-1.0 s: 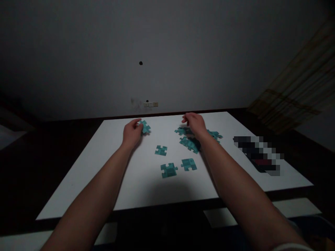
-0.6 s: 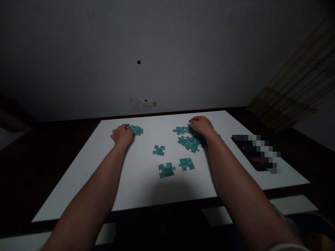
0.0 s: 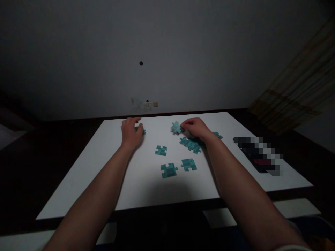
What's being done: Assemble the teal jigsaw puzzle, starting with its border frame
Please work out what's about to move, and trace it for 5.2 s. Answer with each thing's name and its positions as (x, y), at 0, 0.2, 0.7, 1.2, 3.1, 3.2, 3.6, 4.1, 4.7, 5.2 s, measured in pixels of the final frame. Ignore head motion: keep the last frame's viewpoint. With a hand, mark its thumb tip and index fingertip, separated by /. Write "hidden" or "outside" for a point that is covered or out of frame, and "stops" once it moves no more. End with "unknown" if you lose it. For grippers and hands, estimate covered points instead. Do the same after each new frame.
teal jigsaw piece: (176, 128) (164, 131) (134, 126) (139, 130) (140, 130) (140, 130) (140, 130) hidden hidden hidden
teal jigsaw piece: (181, 131) (181, 131) (181, 131) (180, 129) (193, 130) (192, 130) (176, 141) (169, 157) stops
teal jigsaw piece: hidden hidden hidden hidden hidden hidden hidden (186, 138) (186, 131) (171, 147)
left hand: (141, 124)/(142, 120) (160, 132)/(159, 123) (130, 125)/(130, 121) (135, 129)/(133, 127) unknown
right hand: (181, 125)/(181, 128) (169, 129)/(169, 132) (190, 123)/(184, 122) (182, 133)/(180, 126) (191, 133)/(192, 129) (190, 134)/(191, 130) (173, 137)/(174, 135) (185, 142)/(183, 135) (189, 129)/(190, 125) (181, 132)/(179, 131)

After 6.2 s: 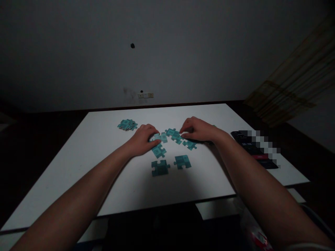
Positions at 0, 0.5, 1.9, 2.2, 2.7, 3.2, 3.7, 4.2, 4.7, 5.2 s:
teal jigsaw piece: (159, 151) (159, 157) stops
teal jigsaw piece: hidden hidden (128, 116) (130, 124) (129, 123) hidden hidden hidden hidden hidden
teal jigsaw piece: hidden hidden (190, 143) (188, 141) (178, 134) (138, 119) (129, 123) (129, 123) (129, 123) hidden
teal jigsaw piece: hidden hidden hidden hidden hidden hidden (197, 130) (190, 137) (170, 148) (170, 150)
teal jigsaw piece: (151, 147) (151, 147) (151, 147) (151, 147) (151, 147) (151, 147) (151, 147) (151, 147) (156, 148) (160, 150)
left hand: (160, 141)/(160, 136) (160, 144)/(162, 137) (129, 117)/(127, 110) (127, 122)/(128, 121) (136, 119)/(137, 117) (135, 118)/(134, 113) (122, 121)/(122, 118) (123, 121)/(123, 118) (159, 138)/(161, 139) (169, 155)/(172, 144)
right hand: (182, 136)/(179, 135) (172, 144)/(169, 136) (193, 136)/(186, 132) (194, 149)/(183, 138) (178, 131)/(178, 128) (182, 121)/(180, 123) (200, 137)/(191, 128) (191, 142)/(189, 135) (174, 146)/(170, 143) (200, 132)/(197, 125)

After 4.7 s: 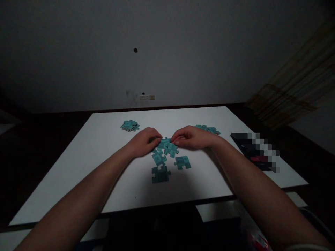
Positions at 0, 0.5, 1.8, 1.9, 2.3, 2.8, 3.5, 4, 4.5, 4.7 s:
teal jigsaw piece: (160, 158) (160, 160) (155, 164) (155, 165) (155, 165) (155, 165) (155, 165) hidden hidden hidden
teal jigsaw piece: hidden (196, 130) (177, 147) (177, 147) (179, 144) (178, 146) (178, 146) hidden hidden hidden
teal jigsaw piece: hidden hidden hidden hidden hidden hidden (187, 132) (173, 142) stops
left hand: (160, 140)/(162, 140) (169, 156)/(173, 145) (168, 150)/(175, 140) (167, 150)/(174, 143) (169, 152)/(175, 144) (168, 151)/(172, 142) (168, 151)/(171, 144) stops
right hand: (175, 147)/(171, 144) (200, 134)/(197, 127) (173, 135)/(169, 132) (174, 138)/(169, 133) (178, 139)/(172, 129) (189, 126)/(184, 126) (190, 137)/(185, 129) (192, 121)/(188, 122) (199, 134)/(194, 127) (193, 133)/(188, 126)

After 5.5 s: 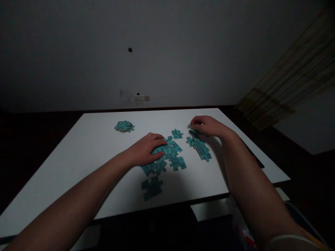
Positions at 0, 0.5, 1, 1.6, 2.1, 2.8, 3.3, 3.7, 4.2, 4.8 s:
teal jigsaw piece: (194, 132) (187, 136) (180, 137) (182, 137) (182, 137) hidden hidden hidden hidden hidden
teal jigsaw piece: hidden hidden hidden (186, 122) (186, 127) (183, 135) (178, 130) (157, 131) (128, 124) (127, 125)
left hand: (164, 154)/(168, 146) (163, 154)/(168, 146) (163, 154)/(168, 146) (163, 154)/(168, 146) (162, 154)/(167, 147) (162, 154)/(165, 149) (162, 148)/(164, 144) (149, 130)/(151, 127) (124, 123)/(123, 121) (122, 124)/(121, 121)
right hand: (191, 129)/(191, 128) (190, 139)/(189, 135) (178, 135)/(174, 131) (185, 117)/(187, 111) (188, 122)/(185, 118) (185, 141)/(185, 133) (182, 128)/(181, 126) (174, 129)/(176, 132) (195, 131)/(191, 130) (190, 135)/(192, 132)

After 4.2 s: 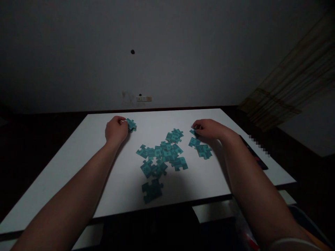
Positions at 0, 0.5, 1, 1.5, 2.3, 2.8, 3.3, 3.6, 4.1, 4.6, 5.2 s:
teal jigsaw piece: (195, 132) (194, 131) (199, 120) (189, 134) (189, 134) hidden hidden hidden hidden hidden hidden
teal jigsaw piece: hidden hidden (209, 133) (207, 130) (199, 142) (192, 140) (183, 133) (182, 132) (185, 132) (182, 133) (184, 129)
right hand: (196, 132)/(192, 130) (191, 135)/(193, 132) (194, 116)/(196, 114) (206, 134)/(203, 127) (205, 155)/(195, 141) (190, 143)/(185, 134) (185, 134)/(184, 125) (184, 131)/(186, 126) (183, 131)/(182, 126) (184, 139)/(178, 131) (184, 131)/(180, 132)

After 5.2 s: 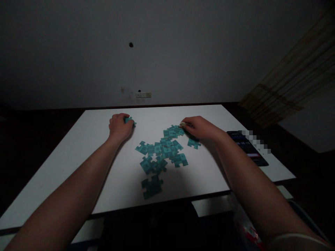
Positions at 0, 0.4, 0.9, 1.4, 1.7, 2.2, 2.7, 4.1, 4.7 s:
teal jigsaw piece: (184, 125) (188, 119) (187, 124) (181, 130) (179, 129) (185, 122) (177, 125) hidden hidden
teal jigsaw piece: hidden hidden hidden hidden hidden hidden hidden (154, 129) (160, 145)
teal jigsaw piece: hidden hidden hidden hidden hidden hidden hidden (197, 117) (189, 124)
left hand: (131, 120)/(129, 118) (131, 122)/(130, 117) (139, 123)/(131, 116) (133, 123)/(130, 116) (131, 124)/(128, 116) (153, 133)/(155, 124) (159, 153)/(163, 138) (150, 131)/(153, 130) (162, 147)/(168, 136)
right hand: (184, 128)/(180, 128) (189, 121)/(184, 120) (188, 125)/(183, 123) (179, 137)/(175, 127) (181, 133)/(175, 129) (187, 124)/(182, 123) (179, 127)/(173, 125) (201, 115)/(200, 113) (189, 128)/(183, 124)

